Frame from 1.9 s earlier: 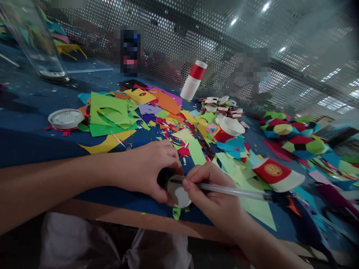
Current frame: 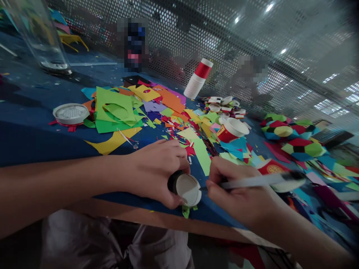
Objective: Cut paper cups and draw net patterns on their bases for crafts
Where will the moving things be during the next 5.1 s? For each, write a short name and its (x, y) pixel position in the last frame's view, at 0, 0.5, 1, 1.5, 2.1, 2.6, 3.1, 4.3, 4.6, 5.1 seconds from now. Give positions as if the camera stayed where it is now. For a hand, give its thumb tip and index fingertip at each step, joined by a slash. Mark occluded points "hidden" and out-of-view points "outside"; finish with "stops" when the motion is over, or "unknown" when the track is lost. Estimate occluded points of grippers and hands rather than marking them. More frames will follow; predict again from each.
clear ballpoint pen with black tip: (252, 182) (224, 168) (228, 178) (251, 192) (262, 195) (232, 177) (231, 175) (235, 180) (238, 186) (241, 178)
left hand: (178, 201)/(184, 180) (180, 203)/(182, 177) (177, 202)/(184, 178) (178, 203)/(183, 177) (179, 203)/(185, 178) (178, 202)/(185, 179) (180, 204)/(183, 179) (182, 209)/(178, 177) stops
right hand: (211, 182)/(220, 190) (206, 183)/(214, 182) (193, 181)/(202, 189) (203, 173)/(209, 184) (215, 186)/(224, 198) (203, 187)/(212, 193) (190, 172)/(198, 180) (194, 173)/(205, 180) (201, 184)/(210, 189) (205, 170)/(212, 180)

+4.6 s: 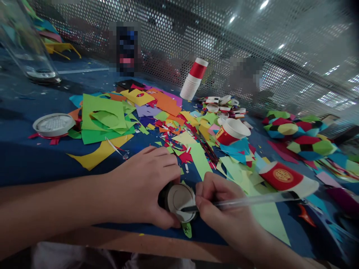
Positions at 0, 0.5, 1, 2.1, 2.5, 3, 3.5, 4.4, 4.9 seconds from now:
clear ballpoint pen with black tip: (240, 202) (243, 191) (239, 193) (243, 200) (249, 200) (248, 203) (250, 204) (243, 194) (236, 194)
right hand: (197, 198)/(208, 205) (202, 181)/(210, 192) (196, 181)/(207, 194) (195, 190)/(206, 201) (203, 188)/(214, 201) (197, 193)/(209, 204) (199, 198)/(211, 211) (194, 182)/(203, 194) (193, 192)/(206, 201)

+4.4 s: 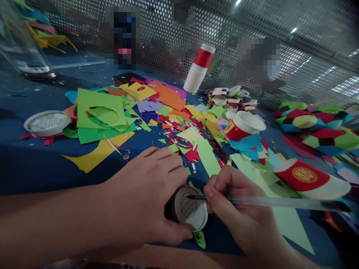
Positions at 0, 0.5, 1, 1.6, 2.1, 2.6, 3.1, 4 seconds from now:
clear ballpoint pen with black tip: (265, 201) (255, 201) (255, 192) (255, 190) (253, 193) (262, 190) (266, 190) (260, 189)
right hand: (204, 184)/(215, 198) (202, 196)/(218, 207) (200, 182)/(217, 193) (205, 186)/(221, 198) (208, 196)/(222, 205) (205, 184)/(219, 194) (211, 187)/(225, 194) (207, 176)/(220, 190)

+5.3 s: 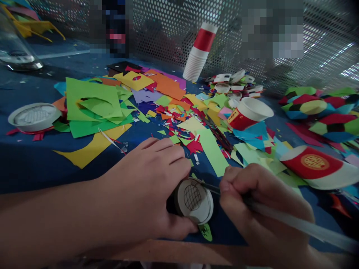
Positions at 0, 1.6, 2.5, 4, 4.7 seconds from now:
clear ballpoint pen with black tip: (276, 215) (261, 222) (258, 208) (263, 204) (261, 201)
left hand: (189, 217)/(177, 188) (193, 216)/(180, 189) (195, 219)/(180, 188) (195, 223)/(178, 188) (196, 223)/(179, 190)
right hand: (224, 184)/(238, 203) (221, 192)/(237, 208) (218, 183)/(232, 201) (214, 177)/(227, 195) (213, 177)/(227, 194)

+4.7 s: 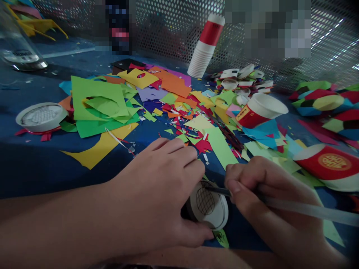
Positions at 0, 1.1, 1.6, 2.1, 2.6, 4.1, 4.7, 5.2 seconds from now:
clear ballpoint pen with black tip: (283, 205) (304, 208) (333, 210) (316, 206) (294, 193) (286, 213) (283, 227) (261, 230)
cut paper cup base with green paper tabs: (208, 205) (207, 206) (207, 208) (192, 194) (193, 200) stops
left hand: (208, 226)/(190, 192) (206, 225)/(191, 193) (201, 236)/(212, 170) (199, 230)/(193, 178) (207, 245)/(184, 184) (208, 247)/(186, 185) (212, 227)/(187, 185) (205, 207)/(188, 185)
right hand: (226, 178)/(243, 198) (228, 183)/(253, 202) (284, 178)/(293, 203) (243, 171)/(261, 197) (218, 175)/(236, 192) (223, 182)/(237, 200) (225, 191)/(239, 207) (224, 199)/(228, 213)

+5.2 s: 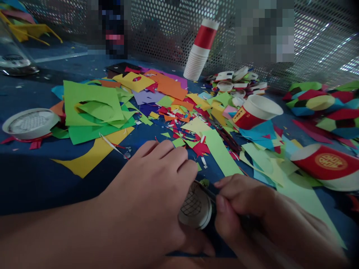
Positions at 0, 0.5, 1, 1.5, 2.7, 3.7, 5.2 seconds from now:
clear ballpoint pen with black tip: (264, 239) (251, 243) (257, 235) (295, 206) (296, 228) (285, 221) (349, 209)
cut paper cup base with green paper tabs: (194, 205) (194, 205) (195, 206) (196, 206) (195, 206) (196, 207) (194, 187)
left hand: (205, 214)/(186, 191) (204, 213)/(185, 193) (201, 219)/(186, 191) (215, 248)/(186, 188) (216, 245)/(185, 188) (219, 248)/(187, 189) (202, 225)/(211, 161)
right hand: (224, 205)/(229, 221) (221, 203)/(223, 218) (220, 198)/(234, 220) (215, 179)/(227, 196) (219, 188)/(231, 207) (224, 186)/(235, 207) (258, 174)/(269, 178)

